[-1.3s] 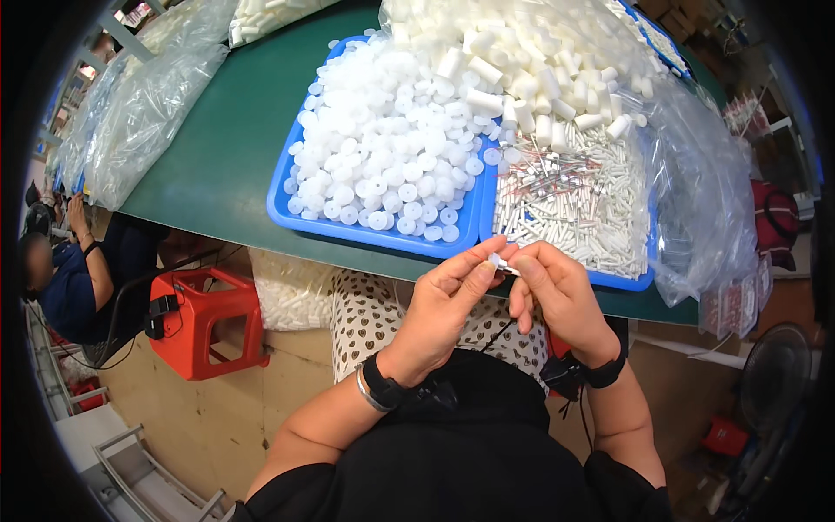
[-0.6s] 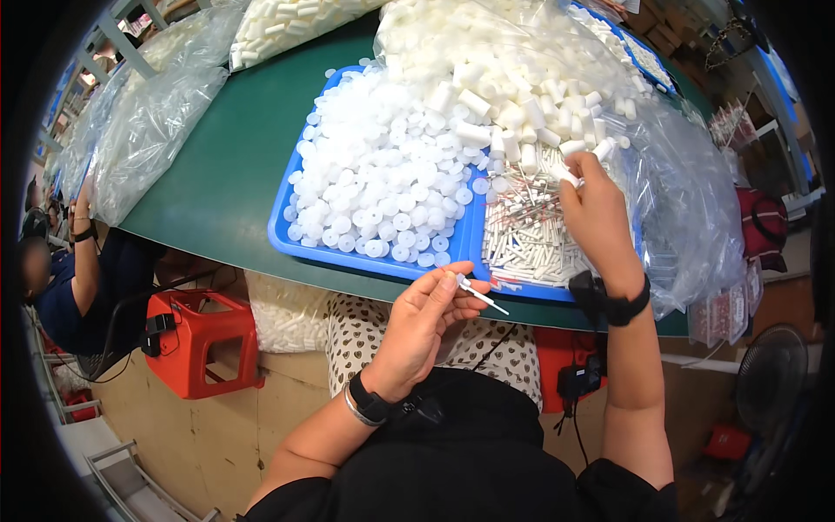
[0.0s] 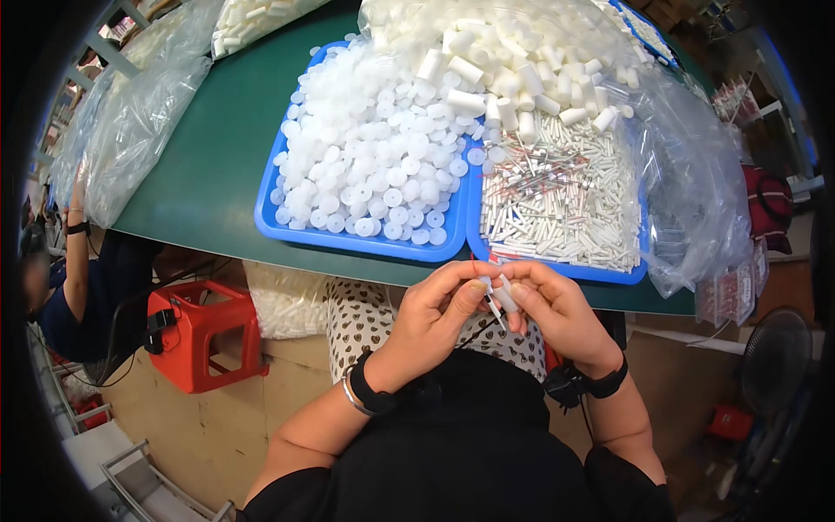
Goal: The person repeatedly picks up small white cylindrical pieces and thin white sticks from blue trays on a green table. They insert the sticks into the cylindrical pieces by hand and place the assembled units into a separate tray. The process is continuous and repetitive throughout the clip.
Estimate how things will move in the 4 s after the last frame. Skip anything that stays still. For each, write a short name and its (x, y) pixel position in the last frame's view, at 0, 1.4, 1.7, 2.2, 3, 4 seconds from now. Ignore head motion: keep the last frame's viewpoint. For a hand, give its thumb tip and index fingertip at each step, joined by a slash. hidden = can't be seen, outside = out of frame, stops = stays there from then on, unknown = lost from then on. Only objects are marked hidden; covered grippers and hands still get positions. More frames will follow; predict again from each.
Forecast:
white disc with wired stick: (491, 299) (480, 305) (462, 291) (463, 301) (476, 313) (467, 297)
white foam cylinder: (506, 298) (490, 307) (481, 295) (477, 300) (491, 314) (476, 301)
clear plastic tube: hidden hidden (519, 305) (506, 301) (495, 315) (479, 303)
left hand: (478, 283)/(494, 270) (488, 298)/(497, 300) (472, 272)/(480, 286) (497, 314)/(492, 285) (470, 286)/(512, 270) (444, 278)/(496, 262)
right hand: (515, 287)/(495, 278) (663, 211)/(662, 197) (537, 315)/(538, 295) (509, 316)/(505, 294) (485, 322)/(487, 305) (469, 311)/(475, 290)

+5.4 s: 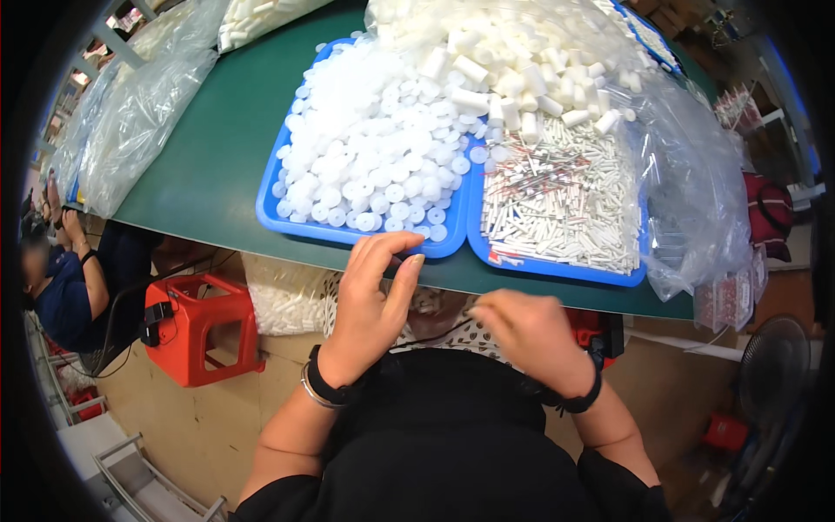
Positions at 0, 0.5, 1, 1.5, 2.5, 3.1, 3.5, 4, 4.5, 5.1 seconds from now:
translucent white disc: hidden hidden hidden hidden (469, 258) (487, 271) (489, 272) (474, 261) (459, 242) (488, 262)
thin white wired stick: hidden hidden hidden (556, 247) (511, 277) (501, 280) (498, 274) (499, 284) (486, 259) (500, 267)
left hand: (416, 261)/(418, 239) (430, 233)/(427, 227) (432, 212)/(435, 202) (439, 192)/(436, 176) (459, 244)/(472, 243) (480, 263)/(494, 255) (480, 269)/(500, 263) (458, 252)/(477, 247) (445, 237)/(461, 226) (481, 264)/(492, 237)
right hand: (483, 308)/(491, 299) (566, 221)/(574, 222) (603, 225)/(608, 224) (552, 251)/(559, 245) (521, 284)/(521, 290) (513, 289)/(518, 287) (502, 283)/(493, 295) (528, 228)/(531, 225) (527, 277)/(534, 271) (516, 268)/(507, 277)

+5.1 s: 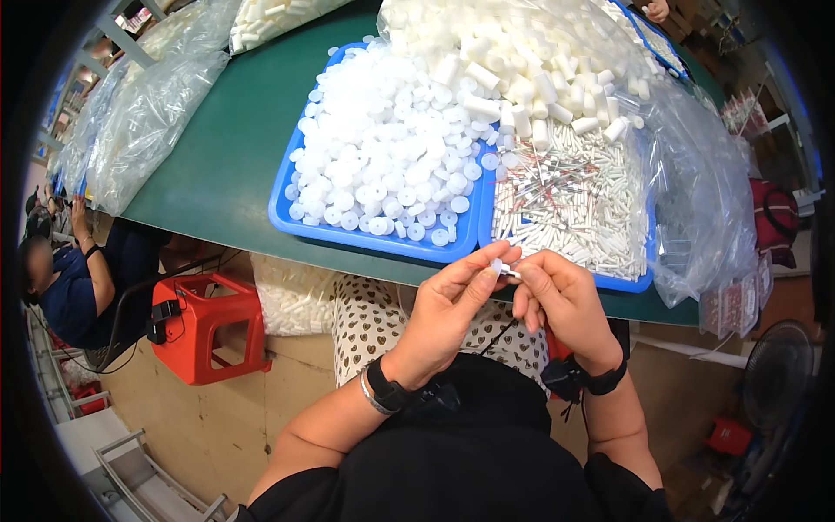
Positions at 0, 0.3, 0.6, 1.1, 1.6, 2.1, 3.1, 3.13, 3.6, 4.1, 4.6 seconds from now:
translucent white disc: (497, 266) (471, 250) (456, 254) (450, 251) (430, 272) (429, 300) (439, 291) (437, 287) (455, 294) stops
thin white wired stick: (509, 271) (499, 262) (479, 272) (471, 271) (449, 299) (440, 322) (474, 322) (475, 322) (492, 323) (493, 315) (496, 310)
white foam cylinder: hidden hidden hidden hidden (508, 273) (476, 322) (457, 308) (454, 305) (474, 309) (477, 305) (480, 301)
left hand: (490, 268)/(502, 242) (464, 250)/(476, 229) (444, 246)/(463, 232) (440, 243)/(457, 230) (409, 271)/(444, 240) (413, 293)/(434, 283) (451, 309)/(449, 271) (449, 305)/(447, 268) (470, 294)/(477, 290) (471, 289)/(478, 290) (472, 282)/(480, 286)
right hand: (525, 272)/(516, 281) (560, 208)/(555, 217) (533, 130)/(537, 123) (546, 136)/(541, 134) (521, 289)/(518, 264) (489, 322)/(475, 313) (474, 325)/(476, 312) (474, 325)/(475, 311) (668, 215)/(670, 211) (659, 196)/(665, 190) (659, 187)/(667, 180)

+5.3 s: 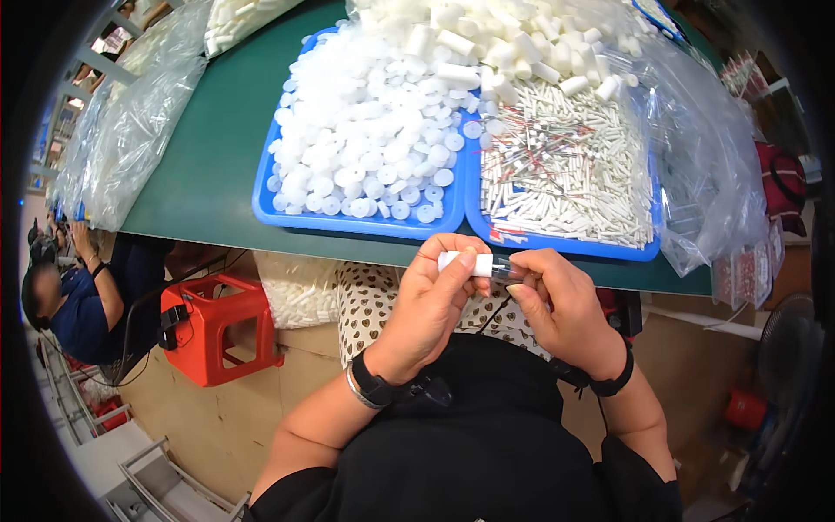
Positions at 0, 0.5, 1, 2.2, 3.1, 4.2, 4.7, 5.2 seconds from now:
translucent white disc: (442, 262) (455, 281) (471, 280) (468, 277) (464, 271) hidden hidden hidden
white foam cylinder: (471, 265) (478, 280) (489, 284) (477, 283) (474, 286) hidden hidden hidden
clear plastic tube: (510, 270) (505, 281) (495, 286) (478, 284) (479, 291) hidden hidden hidden
left hand: (468, 252)/(475, 248) (493, 292)/(493, 264) (486, 278)/(510, 241) (454, 253)/(500, 234) (445, 248)/(494, 240) (422, 250)/(427, 230) (443, 189)/(447, 172) (444, 209)/(460, 196)
right hand: (515, 293)/(518, 264) (504, 296)/(502, 277) (488, 295)/(483, 273) (471, 292)/(478, 269) (484, 271)/(461, 299) (491, 300)/(492, 279) (575, 199)/(581, 201) (589, 200)/(594, 193)

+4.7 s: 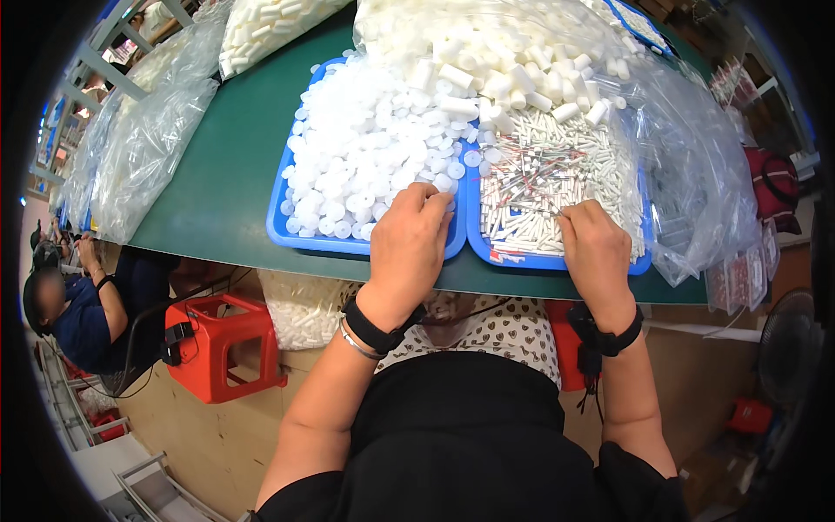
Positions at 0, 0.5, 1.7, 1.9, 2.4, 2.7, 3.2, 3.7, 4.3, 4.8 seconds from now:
translucent white disc: hidden (458, 235) (499, 276) (496, 276) (482, 271) (477, 269) (460, 250) (456, 239) (478, 252) (478, 258)
thin white wired stick: hidden hidden (511, 283) (506, 280) (493, 282) (499, 292) (488, 267) (488, 249) (492, 259) (487, 260)
left hand: (445, 214)/(448, 198) (446, 232)/(461, 220) (485, 278)/(502, 268) (486, 282)/(504, 270) (472, 268)/(489, 262) (464, 264)/(484, 257) (446, 248)/(464, 234) (441, 238)/(457, 221) (463, 252)/(478, 232) (468, 260)/(484, 244)
right hand: (567, 219)/(573, 220) (580, 219)/(584, 213) (518, 292)/(521, 288) (512, 292)/(516, 288) (507, 280)/(508, 272) (529, 237)/(523, 234) (533, 222)/(532, 211) (523, 264)/(523, 255) (509, 267)/(507, 258) (489, 276)/(493, 263)

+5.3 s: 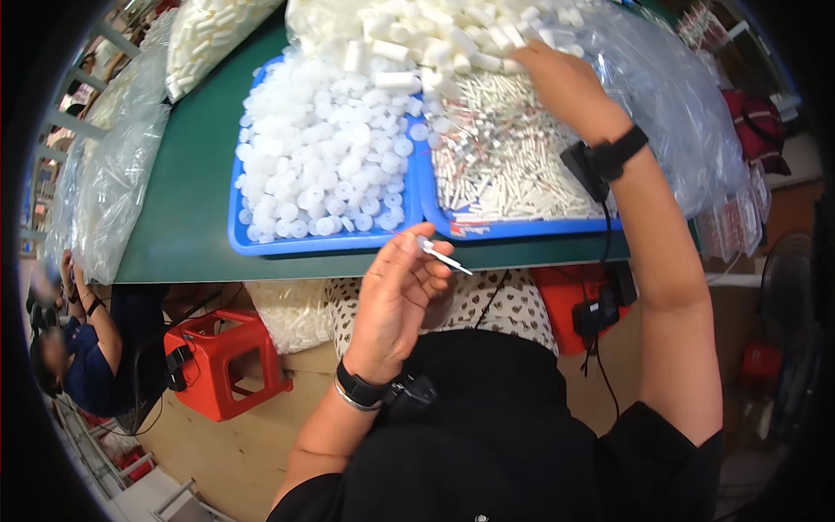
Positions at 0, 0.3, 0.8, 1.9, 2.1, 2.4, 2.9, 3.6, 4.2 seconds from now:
translucent white disc: (424, 244) (410, 244) (403, 265) (429, 282) (437, 288) (417, 282) (392, 287) (412, 303) (425, 306)
thin white wired stick: (447, 260) (436, 258) (431, 289) (474, 299) (479, 315) (462, 292) (443, 290) hidden hidden
white foam cylinder: hidden hidden (449, 272) (452, 290) (458, 301) (440, 288) (416, 287) (430, 308) hidden
clear plastic tube: hidden hidden hidden hidden hidden hidden (451, 293) (450, 314) hidden
left hand: (403, 238)/(426, 227) (390, 237)/(419, 221) (380, 264)/(405, 240) (445, 281)/(452, 274) (450, 283)/(461, 278) (423, 271)/(442, 276) (411, 279)/(412, 274) (440, 309)/(434, 284) (442, 301)/(462, 272)
right hand: (533, 68)/(522, 57) (548, 77)/(551, 66) (458, 275)/(442, 272) (619, 142)/(624, 139) (611, 130)/(625, 122) (621, 143)/(624, 124) (459, 313)/(461, 283) (452, 322)/(452, 295) (436, 316)/(438, 293)

